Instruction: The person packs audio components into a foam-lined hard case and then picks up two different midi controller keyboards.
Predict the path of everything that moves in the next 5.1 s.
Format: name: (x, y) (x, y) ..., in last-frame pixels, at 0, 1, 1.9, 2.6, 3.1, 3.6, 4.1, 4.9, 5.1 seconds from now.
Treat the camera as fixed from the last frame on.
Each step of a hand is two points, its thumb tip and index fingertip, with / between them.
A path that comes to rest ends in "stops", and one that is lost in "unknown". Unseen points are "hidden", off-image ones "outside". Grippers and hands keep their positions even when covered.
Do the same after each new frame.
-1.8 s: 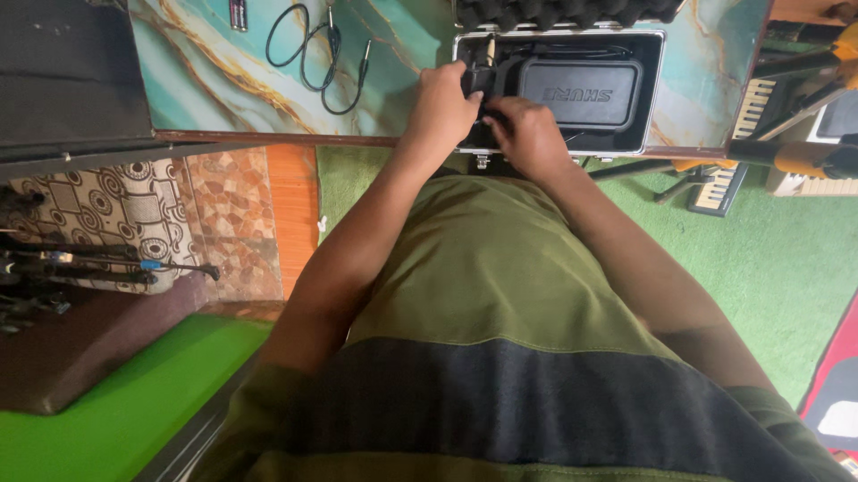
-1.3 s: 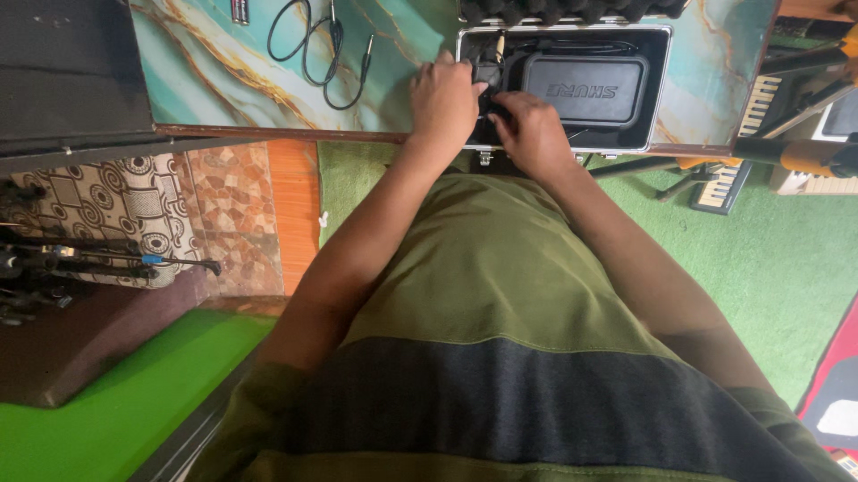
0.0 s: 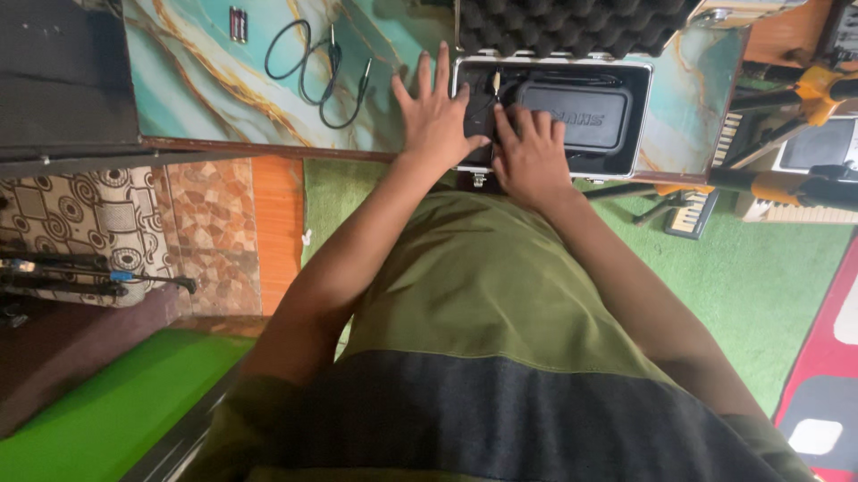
black audio cable: (318, 72) (318, 72) (318, 72) (318, 72) (320, 61) (349, 65) (333, 66) (357, 84) (359, 80)
left hand: (482, 145)/(464, 90) (495, 138)/(481, 89) (290, 105)/(248, 27) (266, 84)/(245, 55) (343, 118)/(322, 78) (339, 100)/(338, 92) (300, 88)/(298, 44) (346, 93)/(348, 67) (351, 92)/(347, 63)
right hand: (495, 159)/(499, 111) (568, 151)/(565, 122) (520, 93)/(527, 51) (317, 77)/(280, 32) (350, 86)/(321, 64) (360, 93)/(354, 79) (328, 85)/(319, 57) (334, 88)/(322, 56) (338, 88)/(331, 59)

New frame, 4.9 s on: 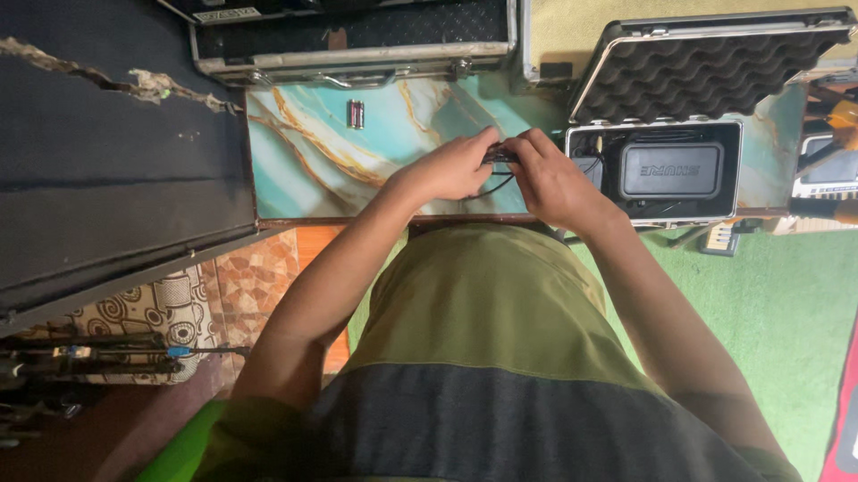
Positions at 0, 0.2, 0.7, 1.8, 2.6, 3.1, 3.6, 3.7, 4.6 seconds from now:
black audio cable: (499, 159) (503, 156) (493, 159) (495, 182) (673, 197) (681, 203) (672, 207) (669, 204) (659, 205)
left hand: (492, 168)/(493, 146) (500, 168)/(495, 143) (491, 177)/(489, 161) (481, 190)/(482, 180) (666, 197)/(649, 188) (676, 213)/(666, 198) (651, 223)/(649, 205) (655, 222)/(649, 205) (627, 212)/(624, 213)
right hand: (513, 171)/(505, 146) (517, 171)/(511, 147) (502, 198)/(507, 149) (498, 206)/(502, 182) (675, 207)/(666, 196) (697, 219)/(683, 187) (696, 224)/(688, 203) (700, 223)/(688, 201) (687, 224)/(684, 212)

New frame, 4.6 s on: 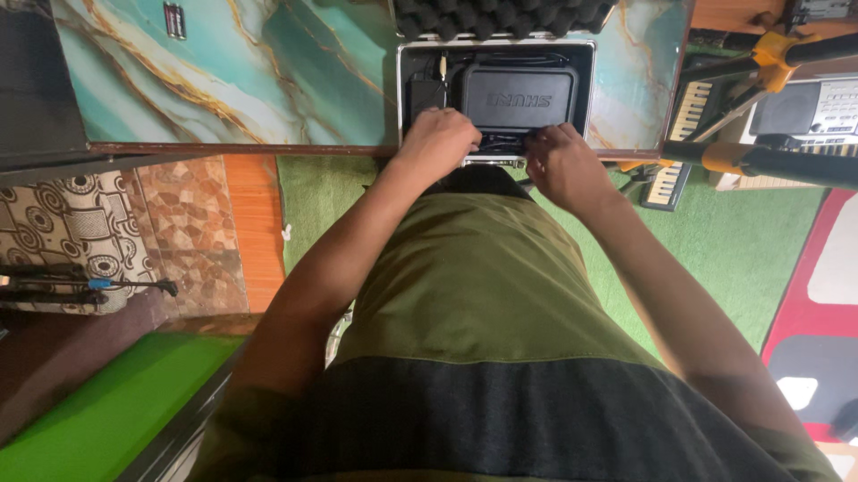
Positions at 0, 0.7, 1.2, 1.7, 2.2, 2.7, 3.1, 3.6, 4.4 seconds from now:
left hand: (471, 146)/(470, 148) (476, 142)/(484, 139) (474, 139)/(486, 138) (475, 141)/(473, 140) (476, 144)/(471, 145) (471, 142)/(470, 145) (473, 142)/(466, 146) (478, 145)/(465, 130) (467, 148)/(468, 140)
right hand: (526, 162)/(528, 149) (513, 165)/(518, 141) (509, 166)/(513, 153) (495, 172)/(509, 135) (492, 166)/(507, 137) (494, 170)/(504, 142) (517, 165)/(522, 147) (521, 162)/(541, 152) (539, 165)/(544, 140)

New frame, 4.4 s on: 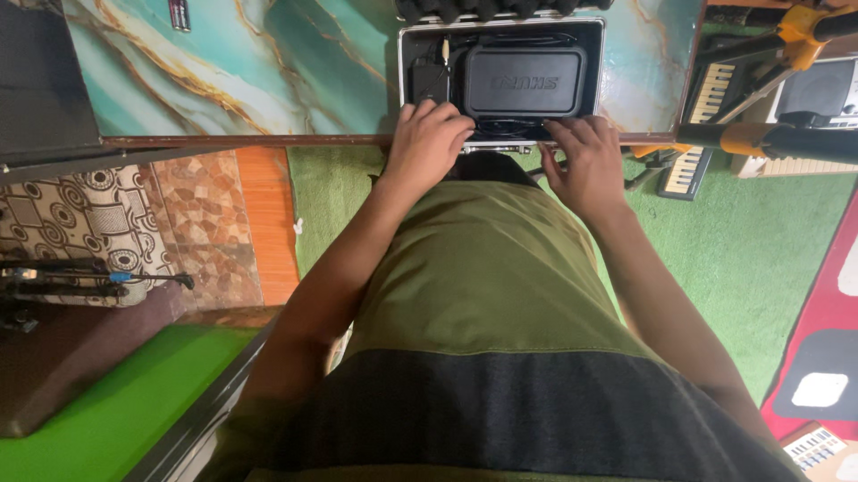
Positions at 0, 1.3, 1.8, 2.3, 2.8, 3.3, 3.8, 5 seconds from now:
left hand: (470, 134)/(471, 126) (482, 129)/(471, 132) (480, 128)/(482, 100) (472, 128)/(458, 116) (469, 110)/(461, 101) (471, 117)/(459, 95) (456, 95)/(429, 9) outside
right hand: (544, 150)/(550, 123) (494, 158)/(517, 136) (491, 158)/(515, 134) (541, 157)/(556, 128) (540, 148)/(555, 123) (546, 146)/(562, 109) (603, 84)/(642, 11) (132, 161)/(70, 75)

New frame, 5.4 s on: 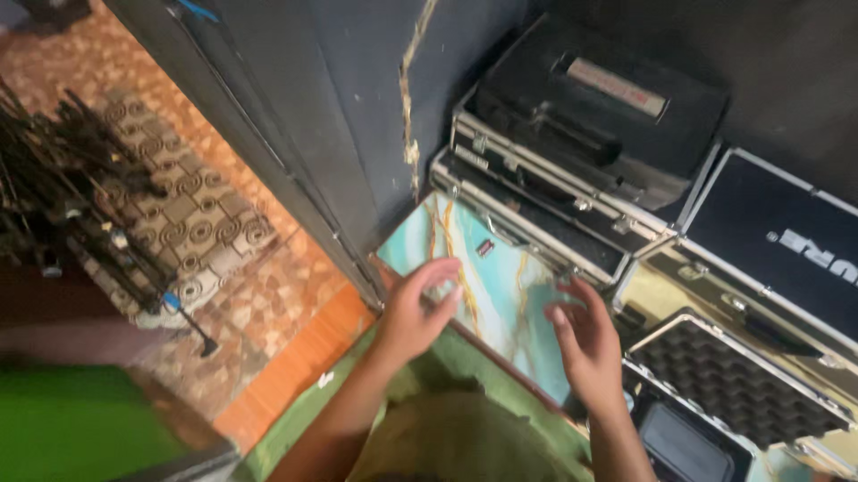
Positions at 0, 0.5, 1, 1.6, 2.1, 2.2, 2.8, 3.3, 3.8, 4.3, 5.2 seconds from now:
AA battery: (483, 246) (483, 246) (478, 239) (492, 253) (559, 314) (575, 336) (626, 391) (640, 394) (633, 402) (635, 407) hidden
AA battery: (488, 249) (488, 249) (482, 244) (497, 253) (568, 317) (585, 339) (639, 397) (649, 399) (647, 437) (628, 431) (617, 436)
left hand: (459, 293)/(454, 262) (474, 245)/(473, 236) (483, 240)/(476, 237) (492, 255)/(490, 257) (559, 316)/(562, 316) (572, 339)/(575, 338) (623, 398)/(632, 382) (643, 398)/(648, 383) (635, 418)/(636, 405) (641, 404)/(643, 391) (625, 410)/(623, 408)
right hand: (555, 317)/(573, 280) (510, 272)/(511, 261) (479, 249)/(482, 249) (496, 255)/(496, 254) (563, 320)/(564, 313) (580, 343)/(584, 334) (635, 405)/(647, 391) (655, 403)/(659, 389) (650, 450)/(660, 432) (629, 440)/(643, 441) (623, 453)/(626, 454)

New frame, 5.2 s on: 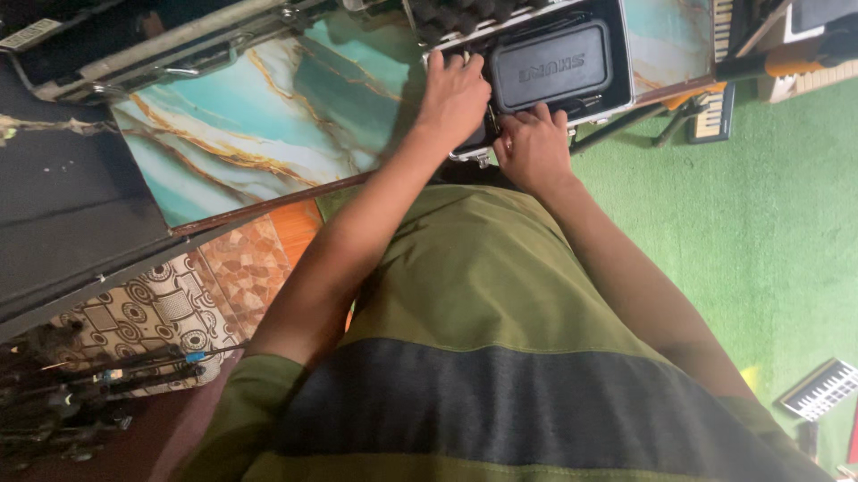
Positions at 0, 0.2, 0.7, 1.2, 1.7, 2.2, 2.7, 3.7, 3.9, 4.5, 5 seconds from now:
small foam-lined hard case: (530, 50) (530, 50) (530, 50) (530, 50) (530, 50) (530, 50) (530, 50) (528, 42) (533, 62) (527, 65) (526, 69)
left hand: (477, 94)/(476, 94) (475, 96)/(483, 85) (454, 104)/(460, 96) (436, 113)/(441, 106) (431, 123)/(409, 68) (330, 166)/(303, 56) (384, 51)/outside outside (425, 49)/(408, 23) (458, 145)/(431, 116) (459, 144)/(428, 115)
right hand: (502, 141)/(507, 136) (496, 146)/(504, 143) (476, 149)/(496, 139) (471, 150)/(498, 137) (508, 129)/(522, 78) (579, 131)/(611, 57) (692, 7)/outside outside outside (631, 97)/(654, 37) (630, 100)/(650, 42)

